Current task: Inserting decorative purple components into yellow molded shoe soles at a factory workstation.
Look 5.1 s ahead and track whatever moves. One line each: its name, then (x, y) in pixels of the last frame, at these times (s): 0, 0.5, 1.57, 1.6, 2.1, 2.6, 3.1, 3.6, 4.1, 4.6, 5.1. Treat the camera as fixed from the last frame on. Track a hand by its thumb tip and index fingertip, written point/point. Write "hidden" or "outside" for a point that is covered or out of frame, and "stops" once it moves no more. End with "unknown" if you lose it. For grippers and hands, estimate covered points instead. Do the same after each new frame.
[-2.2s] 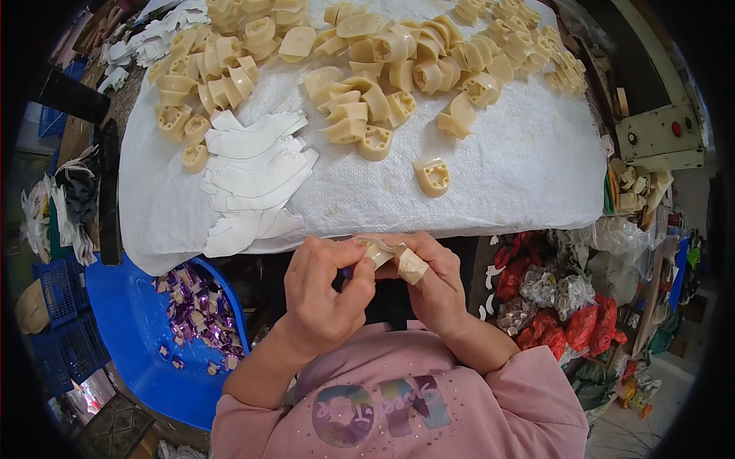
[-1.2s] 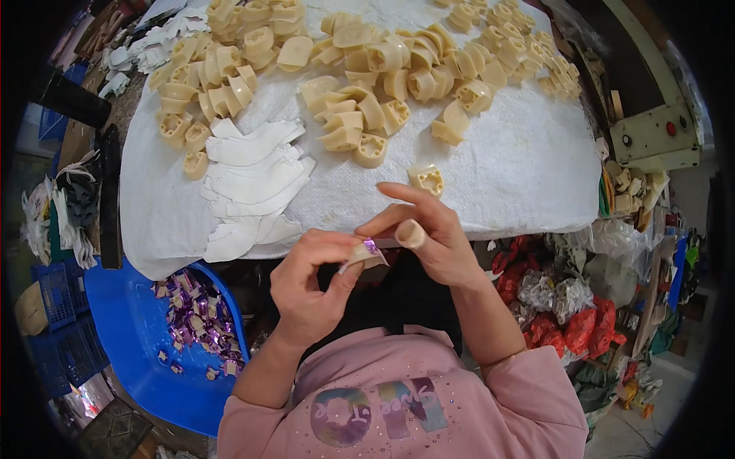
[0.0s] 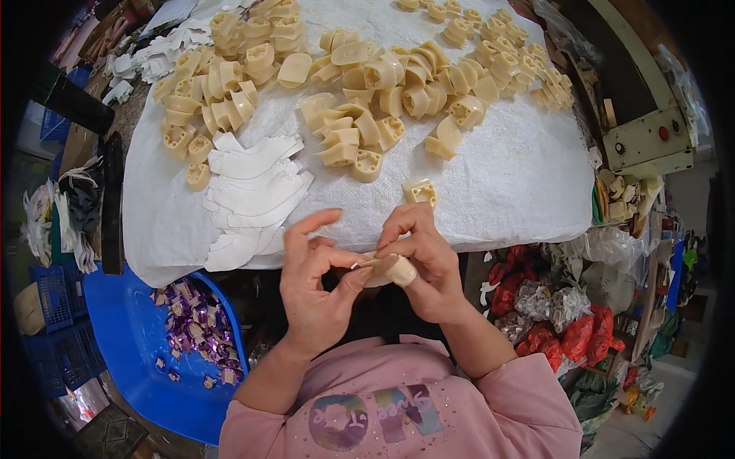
beige heel block with purple foil cover: (374, 272) (370, 262) (351, 265) (352, 263) (352, 257) (362, 267) (364, 249) (366, 261) (361, 266) (356, 261) (347, 256)
left hand: (369, 268)/(359, 259) (345, 285)/(345, 222) (342, 260)/(339, 218) (340, 257)/(338, 216) (346, 265)/(342, 210) (375, 283)/(354, 218) (379, 284)/(346, 217) (369, 277)/(358, 242) (383, 268)/(351, 254) (373, 259)/(344, 256) (355, 279)/(341, 263)
right hand: (377, 270)/(381, 258) (375, 280)/(378, 211) (358, 279)/(334, 253) (362, 276)/(338, 248) (374, 254)/(348, 229) (372, 247)/(354, 248) (385, 253)/(372, 237) (376, 244)/(375, 242) (374, 248)/(358, 234) (372, 242)/(355, 230) (352, 269)/(347, 247)

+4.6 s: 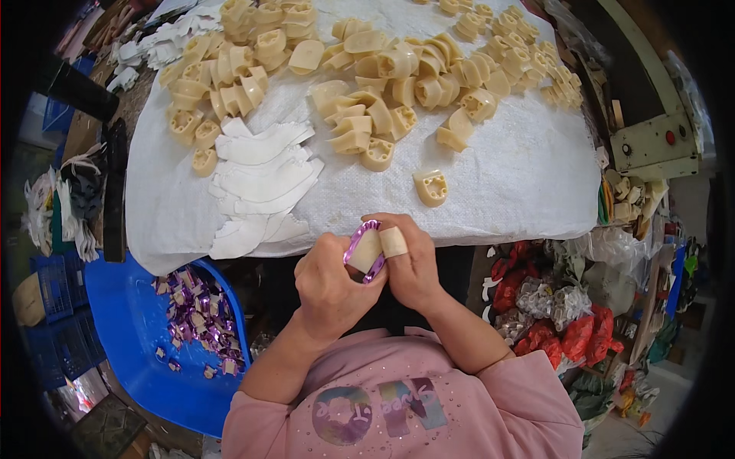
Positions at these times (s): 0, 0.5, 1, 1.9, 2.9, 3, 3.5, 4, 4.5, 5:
beige heel block with purple foil cover: (365, 251) (356, 246) (229, 267) hidden hidden hidden hidden hidden hidden hidden
beige molded heel block: (431, 187) (431, 187) (431, 187) (431, 187) (431, 187) (431, 187) (431, 187) (423, 189) (412, 243) (374, 257)
curved purple foil strip with white backing: hidden hidden hidden (265, 205) (284, 183) (319, 169) (361, 236) (343, 215) (340, 225) (334, 238)
left hand: (382, 249)/(353, 245) (364, 269)/(350, 252) (221, 282)/(214, 268) (263, 229)/(251, 209) (260, 230)/(249, 211) (258, 231)/(247, 211) (350, 252)/(356, 226) (319, 218)/(343, 195) (317, 228)/(343, 207) (331, 249)/(360, 220)
right hand: (381, 232)/(365, 220) (361, 259)/(357, 236) (311, 211)/(300, 189) (305, 188)/(291, 176) (311, 178)/(313, 153) (354, 150)/(379, 118) (396, 232)/(390, 205) (418, 214)/(423, 186) (411, 250)/(424, 225) (382, 250)/(389, 240)

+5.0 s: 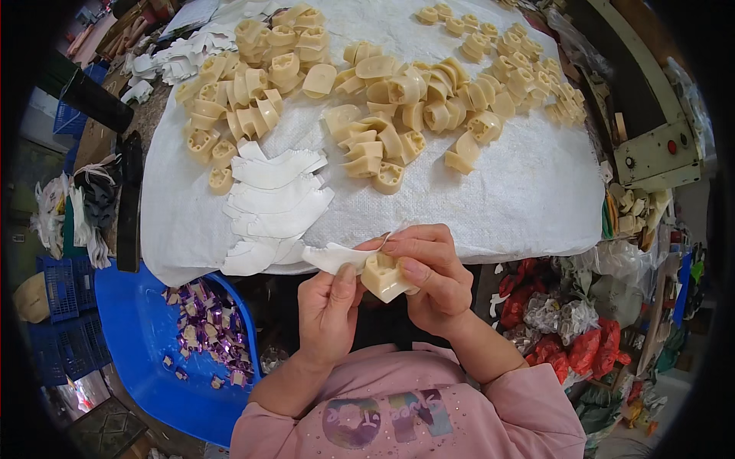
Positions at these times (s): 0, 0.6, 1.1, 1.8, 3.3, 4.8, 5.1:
beige molded heel block: (386, 277) (377, 261) (378, 256) (389, 273) (392, 275) (412, 226) (410, 225)
curved purple foil strip with white backing: (348, 258) (348, 255) (365, 262) (386, 269) (387, 265) (401, 225) (400, 223)
small black case: (131, 157) (131, 157) (131, 157) (131, 157) (131, 157) (127, 153) (59, 206)
left hand: (345, 268)/(372, 241) (339, 262)/(348, 234) (359, 270)/(364, 252) (385, 272)/(379, 266) (386, 287)/(384, 291) (134, 169)/(127, 167) (65, 217)/(62, 217)
right hand: (393, 269)/(400, 261) (394, 269)/(394, 258) (397, 280)/(392, 276) (389, 279)/(393, 266) (413, 276)/(392, 263) (411, 235)/(422, 208) (412, 239)/(423, 210)

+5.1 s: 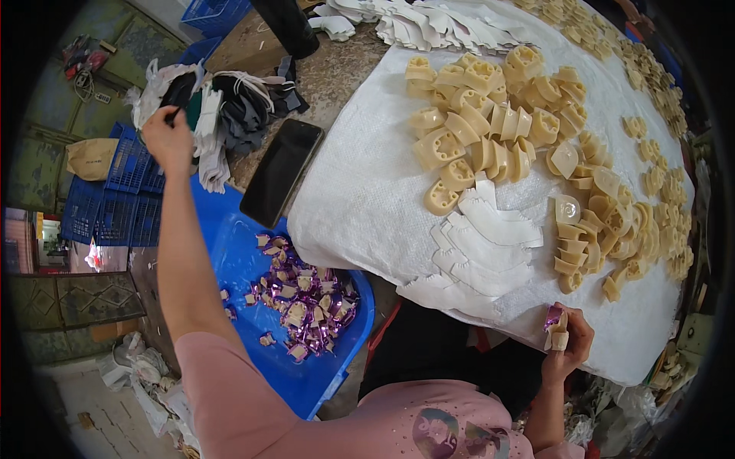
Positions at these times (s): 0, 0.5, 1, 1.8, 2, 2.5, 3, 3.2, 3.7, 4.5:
beige molded heel block: (557, 319) (558, 320) (556, 319) (530, 364) (530, 363) (530, 372) (538, 373) (537, 373) (536, 354) (533, 358)
curved purple foil strip with white backing: (552, 314) (553, 317) (550, 318) (522, 364) (523, 362) (527, 363) (541, 361) (539, 361) (538, 347) (535, 347)
left hand: (181, 112)/(176, 110) (172, 122)/(172, 114) (254, 104)/(255, 84) (519, 381)/(532, 378) (518, 380)/(529, 381) (528, 373)/(540, 330) (538, 379)/(540, 312) (540, 379)/(541, 315) (534, 356)/(532, 306) (540, 373)/(541, 319)
right hand: (557, 333)/(571, 313) (555, 332)/(571, 315) (556, 330)/(571, 315) (526, 374)/(540, 350) (528, 374)/(539, 346) (517, 381)/(548, 359) (560, 346)/(551, 311) (547, 354)/(552, 313) (531, 362)/(548, 329) (551, 365)/(530, 334)

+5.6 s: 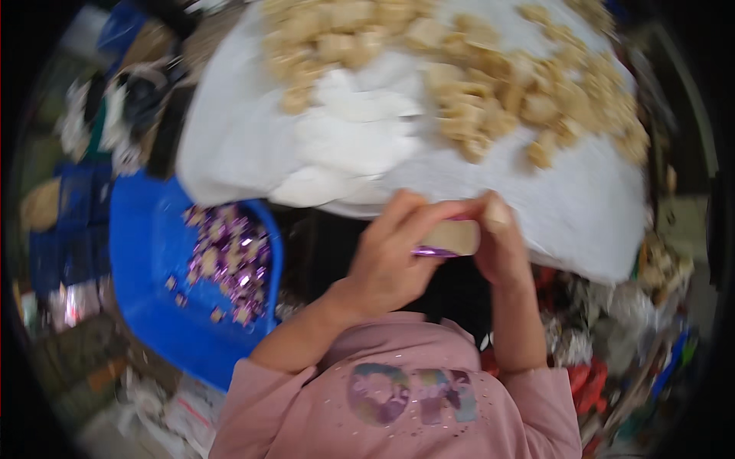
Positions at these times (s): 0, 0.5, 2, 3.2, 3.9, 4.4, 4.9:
beige molded heel block: (449, 238) (454, 248) (458, 240) (422, 215) hidden hidden hidden
curved purple foil strip with white backing: (436, 251) (447, 261) (453, 230) (424, 200) hidden hidden hidden
curved purple foil strip with white backing: hidden hidden hidden hidden (344, 162) (329, 160) (430, 155)
left hand: (444, 247)/(457, 207) (449, 251)/(458, 216) (455, 238)/(450, 263) (407, 225)/(411, 254) (205, 255)/(224, 268) (328, 189)/(296, 139) (323, 188)/(325, 151)
right hand: (486, 209)/(460, 214) (466, 225)/(455, 228) (468, 230)/(458, 213) (426, 244)/(431, 244) (395, 181)/(385, 158) (337, 162)/(333, 157) (473, 151)/(485, 142)

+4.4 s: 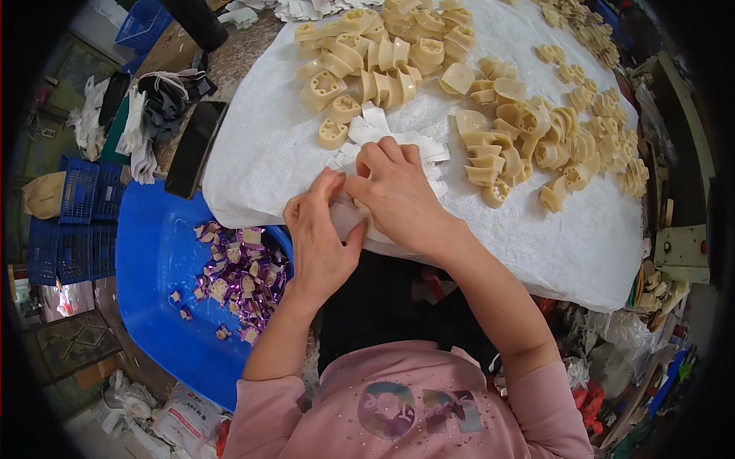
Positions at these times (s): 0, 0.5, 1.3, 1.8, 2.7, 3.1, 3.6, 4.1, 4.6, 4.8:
curved purple foil strip with white backing: (358, 197) (460, 204) (464, 251) (452, 239) (455, 245) (456, 256) (456, 252) (451, 268) (461, 272) hidden
beige molded heel block: (551, 201) (551, 201) (544, 203) (515, 236) (491, 275) (485, 279) (478, 264) (467, 259) (467, 282) (465, 284)
left hand: (353, 224)/(328, 175) (348, 223)/(353, 187) (460, 245)/(472, 240) (431, 231)/(448, 215) (448, 249)/(464, 235) (456, 265)/(475, 250) (452, 262)/(461, 244) (449, 269)/(456, 253) (466, 274)/(461, 265) (474, 279)/(458, 278)
right hand: (365, 200)/(360, 194) (498, 202)/(509, 195) (539, 219)/(550, 199) (517, 260)/(515, 234) (491, 276)/(513, 261) (482, 276)/(508, 270) (480, 274)/(500, 264) (473, 281)/(472, 265) (467, 291)/(475, 276) (462, 296)/(461, 284)

